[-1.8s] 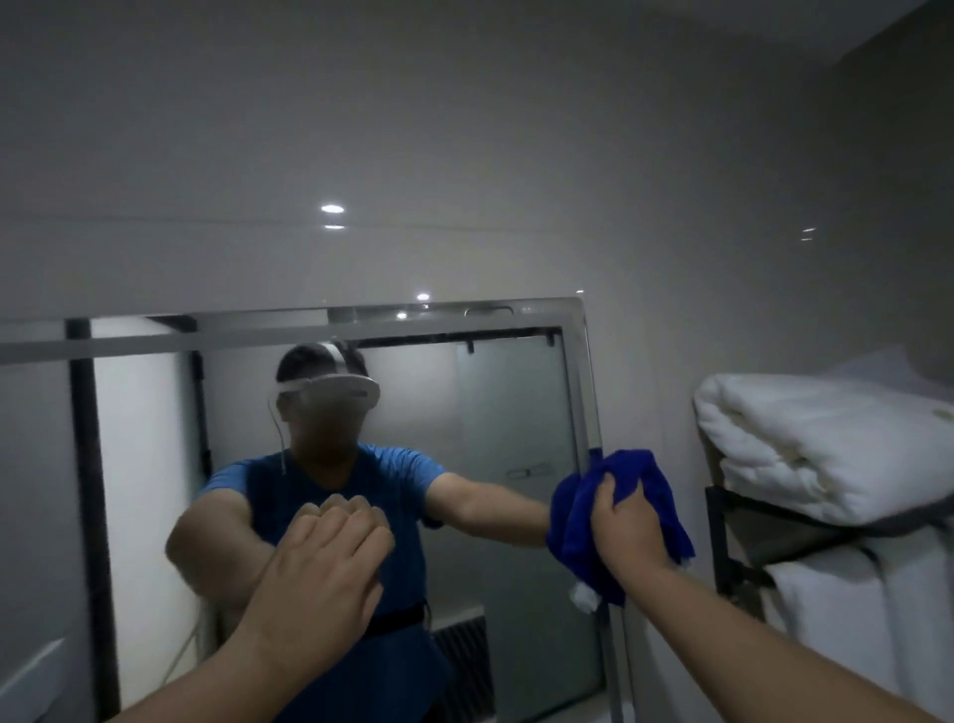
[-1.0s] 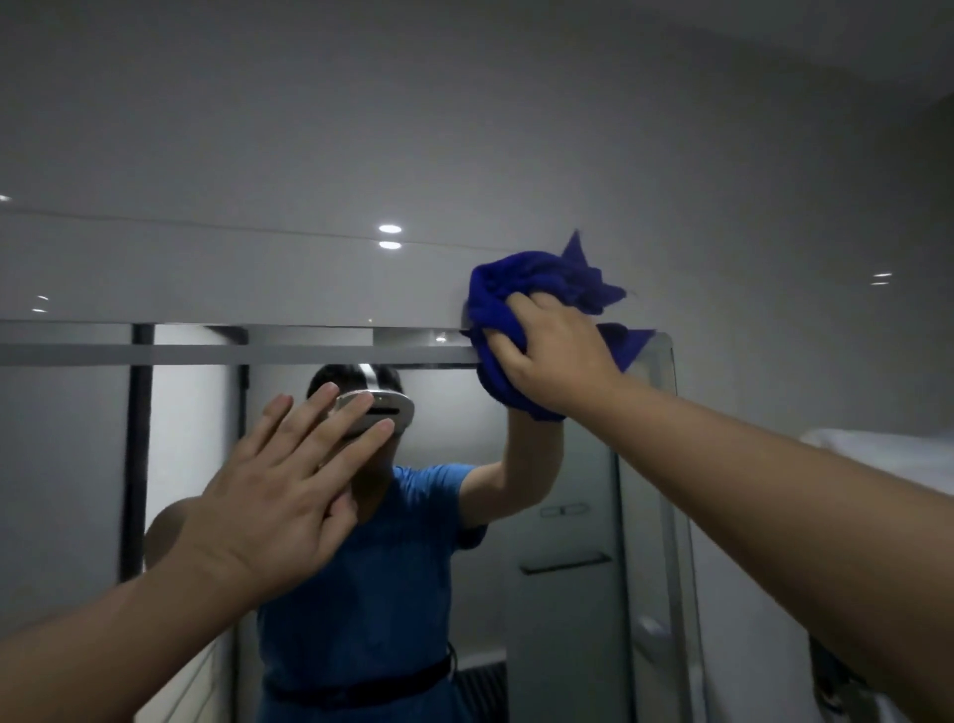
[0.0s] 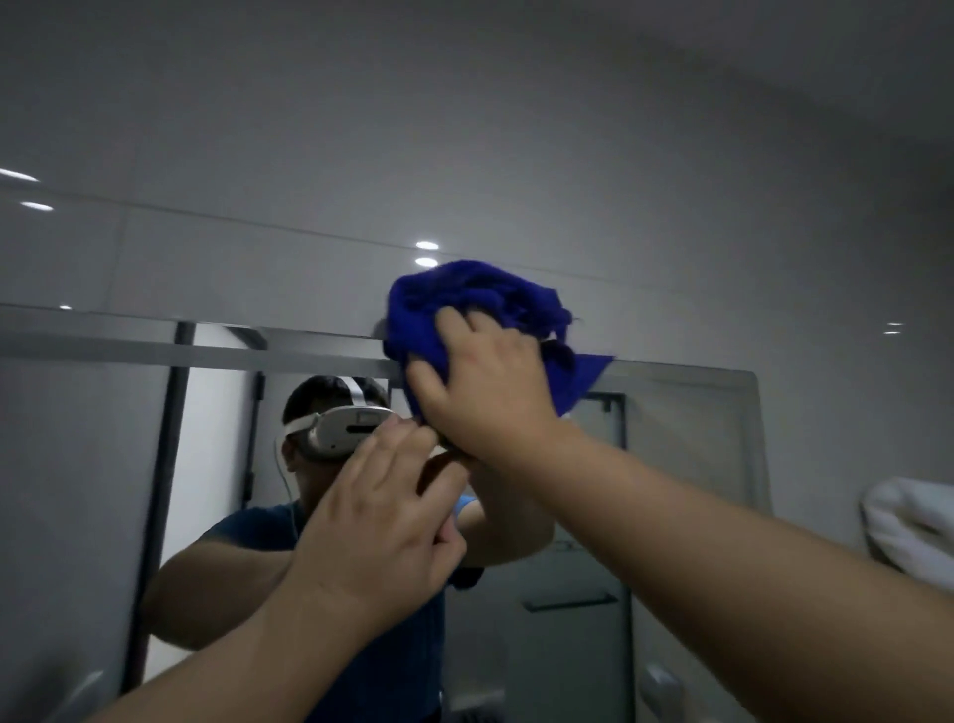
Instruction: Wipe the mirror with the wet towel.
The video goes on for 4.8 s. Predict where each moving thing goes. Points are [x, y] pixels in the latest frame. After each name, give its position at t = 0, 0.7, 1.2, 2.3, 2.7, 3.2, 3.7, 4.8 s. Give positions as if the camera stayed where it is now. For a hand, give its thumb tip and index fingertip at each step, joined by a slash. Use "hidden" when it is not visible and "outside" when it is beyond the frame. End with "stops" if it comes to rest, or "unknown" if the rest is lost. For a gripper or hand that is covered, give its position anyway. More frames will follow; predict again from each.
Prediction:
blue towel: [480, 328] [679, 354] [491, 357] [76, 334] [459, 355] [133, 336] outside [44, 358]
left hand: [439, 516]/[455, 461] [446, 502]/[461, 458] [490, 373]/[441, 313] [67, 282]/[19, 301] [501, 359]/[448, 334] [115, 290]/[73, 293] [40, 343]/outside [75, 351]/[0, 318]
right hand: [423, 353]/[445, 337] [624, 337]/[635, 365] [540, 295]/[524, 305] [528, 347]/[538, 381] [536, 348]/[540, 376] [526, 352]/[529, 370] [421, 393]/[417, 380] [213, 492]/[239, 534]

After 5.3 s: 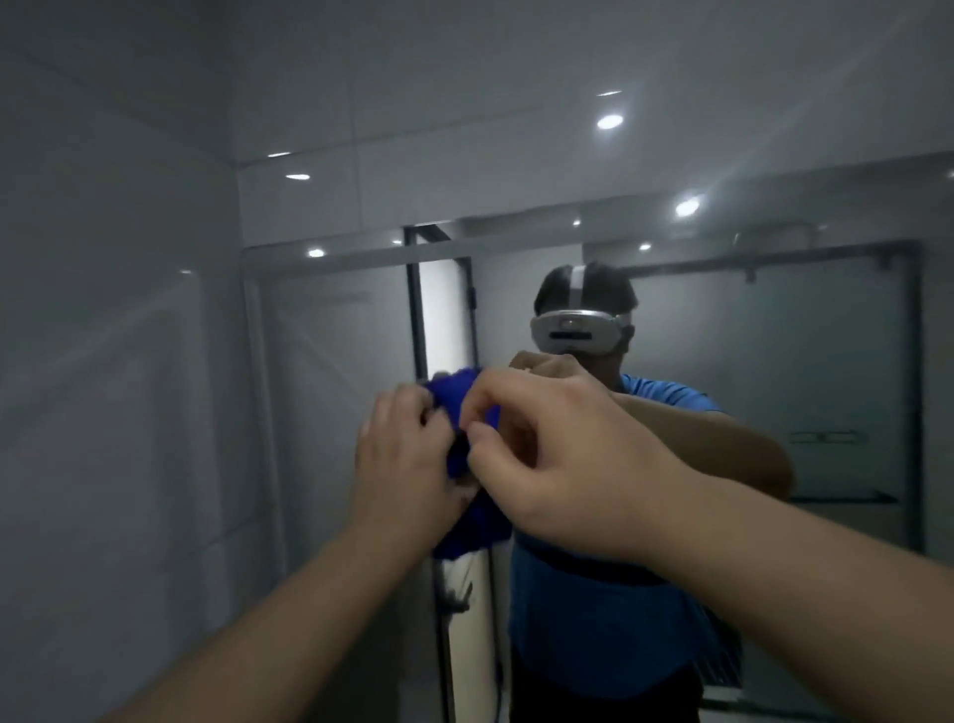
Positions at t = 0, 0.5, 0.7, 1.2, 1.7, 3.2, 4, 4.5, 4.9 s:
blue towel: [465, 455] [560, 289] [599, 342] [829, 409] [657, 260] outside [905, 201] [844, 584] [763, 263]
left hand: [474, 457]/[454, 431] [529, 289]/[532, 324] [507, 367]/[513, 402] [475, 345]/[468, 342] [472, 350]/[470, 297] [526, 437]/[487, 387] [574, 378]/[561, 310] stops
right hand: [467, 431]/[468, 440] [552, 317]/[564, 285] [520, 366]/[551, 372] [797, 418]/[837, 381] [608, 275]/[633, 225] outside [816, 258]/[829, 198] [859, 663]/[832, 604] [689, 320]/[701, 271]

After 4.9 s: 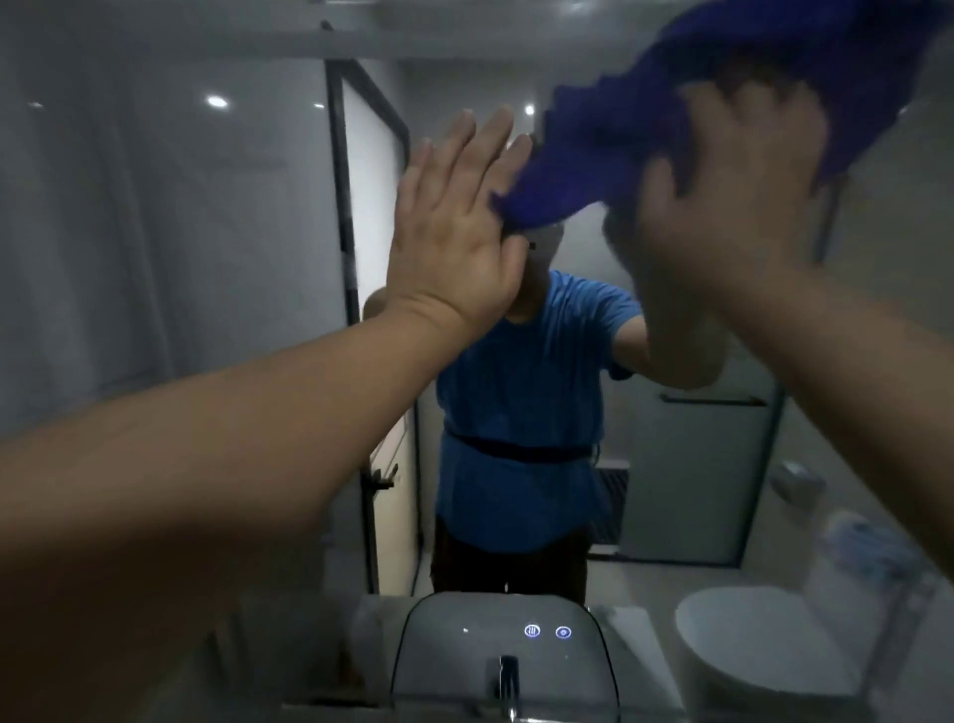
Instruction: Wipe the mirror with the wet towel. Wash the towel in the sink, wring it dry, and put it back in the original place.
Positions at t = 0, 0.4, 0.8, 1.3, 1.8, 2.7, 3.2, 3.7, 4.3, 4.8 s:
blue towel: [730, 104] [481, 269] [467, 317] [259, 537] [441, 530] [439, 433] [437, 373] outside outside outside
left hand: [511, 224]/[509, 142] [470, 337]/[472, 271] [503, 395]/[455, 306] [293, 569]/[234, 561] [469, 586]/[425, 537] unknown
right hand: [643, 171]/[664, 115] [447, 230]/[469, 204] [542, 247]/[510, 248] [538, 303]/[508, 323] [539, 310]/[513, 341] unknown

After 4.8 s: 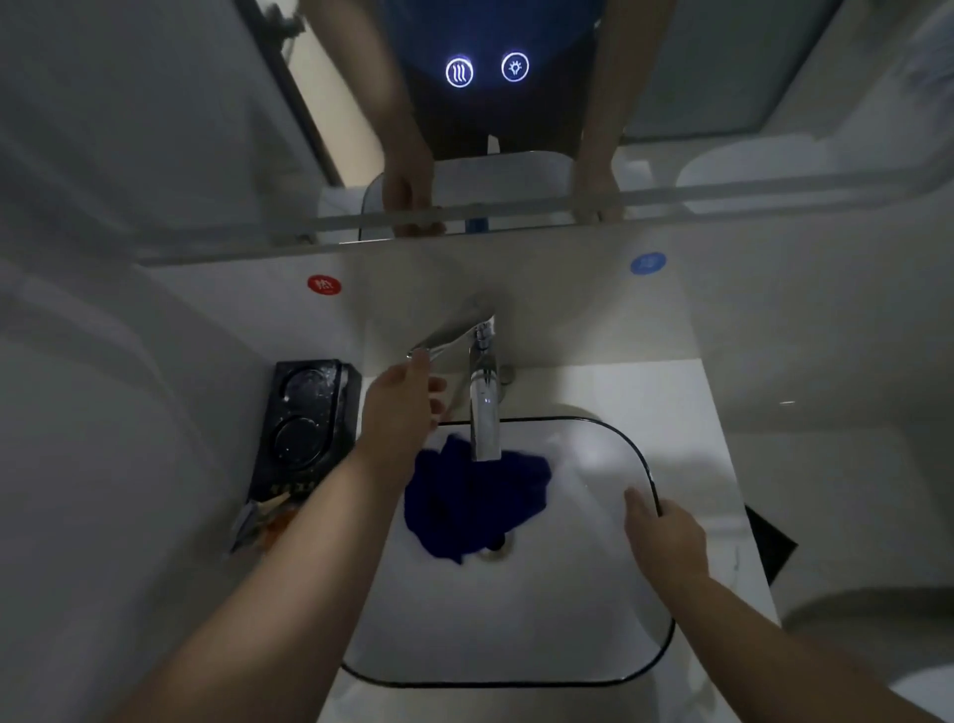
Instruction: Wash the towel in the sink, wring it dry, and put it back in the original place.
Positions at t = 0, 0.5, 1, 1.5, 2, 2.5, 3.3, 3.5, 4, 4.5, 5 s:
blue towel: [474, 496] [481, 486] [511, 519] [511, 522] [488, 527] [487, 527] [487, 509] [463, 528] [466, 526] [502, 515] [502, 515]
left hand: [418, 354]/[438, 370] [458, 485]/[441, 465] [501, 526]/[475, 473] [482, 476]/[470, 503] [508, 496]/[511, 535] [433, 486]/[430, 515] [478, 499]/[457, 516] [460, 507]/[457, 542] [480, 500]/[490, 523] [421, 427]/[449, 438] [384, 378]/[413, 407]
right hand: [635, 492]/[636, 533] [635, 492]/[636, 535] [633, 492]/[636, 530] [632, 492]/[633, 531] [634, 490]/[636, 532] [633, 491]/[636, 531] [571, 498]/[567, 481] [466, 479]/[487, 495] [450, 471]/[458, 495] [509, 477]/[509, 477] [488, 551]/[550, 495]

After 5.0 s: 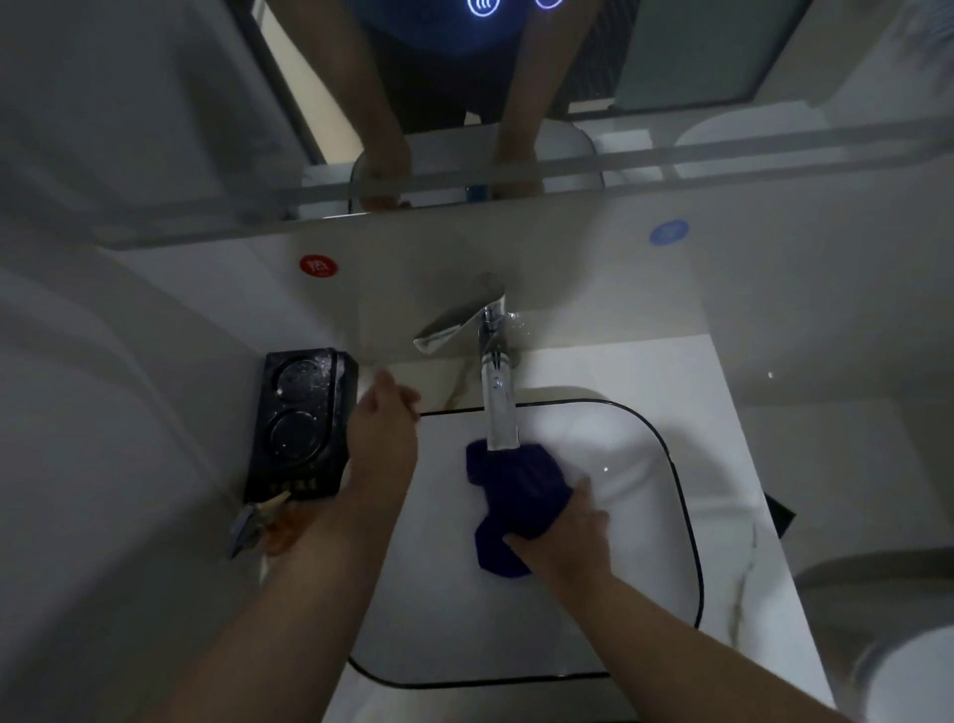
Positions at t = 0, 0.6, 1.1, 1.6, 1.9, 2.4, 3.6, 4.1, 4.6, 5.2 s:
blue towel: [517, 504] [511, 495] [556, 554] [576, 491] [567, 548] [530, 539] [518, 562] [520, 564] [526, 565] [542, 533]
left hand: [389, 366]/[421, 396] [485, 572]/[489, 571] [577, 643]/[540, 501] [567, 574]/[549, 566] [509, 496]/[580, 525] [538, 492]/[557, 501] [566, 576]/[540, 548] [558, 558]/[563, 559] [572, 580]/[561, 569] [580, 540]/[570, 533]
right hand: [505, 542]/[564, 481] [534, 536]/[539, 506] [606, 557]/[533, 522] [658, 468]/[603, 413] [595, 529]/[573, 447] [561, 581]/[559, 549] [505, 462]/[519, 484] [553, 557]/[523, 458] [575, 549]/[543, 492] [574, 486]/[538, 462]

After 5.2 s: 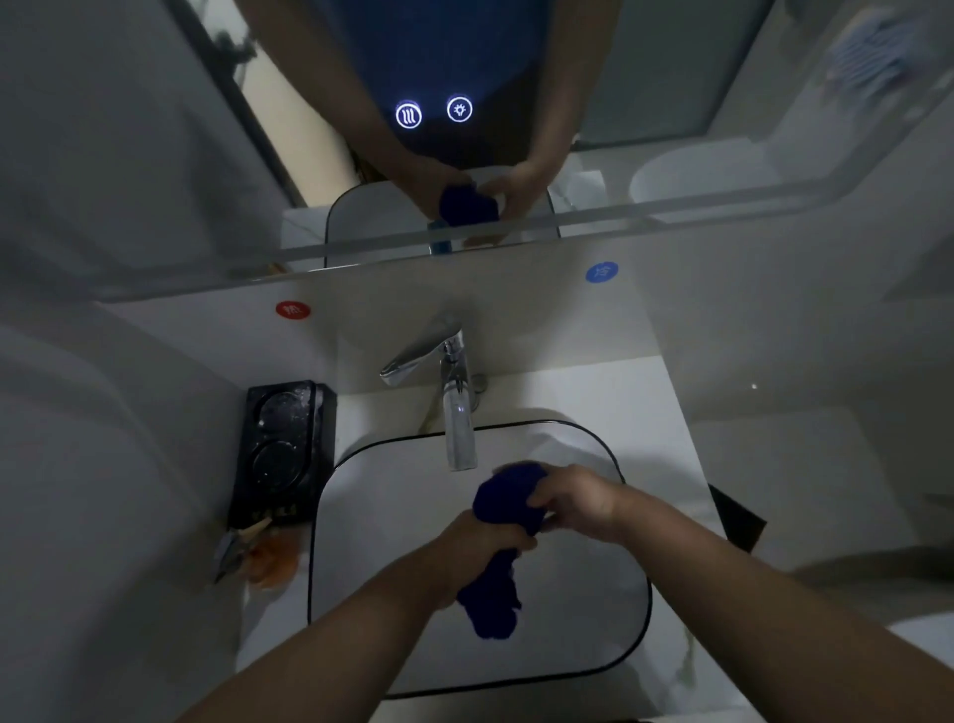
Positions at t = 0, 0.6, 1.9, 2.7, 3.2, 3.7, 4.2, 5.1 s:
blue towel: [499, 544] [526, 534] [544, 535] [524, 542] [522, 552] [526, 542] [537, 517] [492, 502]
left hand: [532, 549]/[526, 543] [571, 544]/[560, 536] [584, 520]/[578, 513] [569, 535]/[562, 530] [577, 527]/[578, 532] [563, 533]/[551, 519] [548, 518]/[541, 524] [546, 482]/[548, 479]
right hand: [524, 500]/[497, 479] [497, 448]/[505, 470] [498, 425]/[483, 432] [530, 410]/[494, 441] [497, 435]/[465, 432] [518, 431]/[485, 432] [549, 450]/[518, 443] [539, 477]/[540, 477]

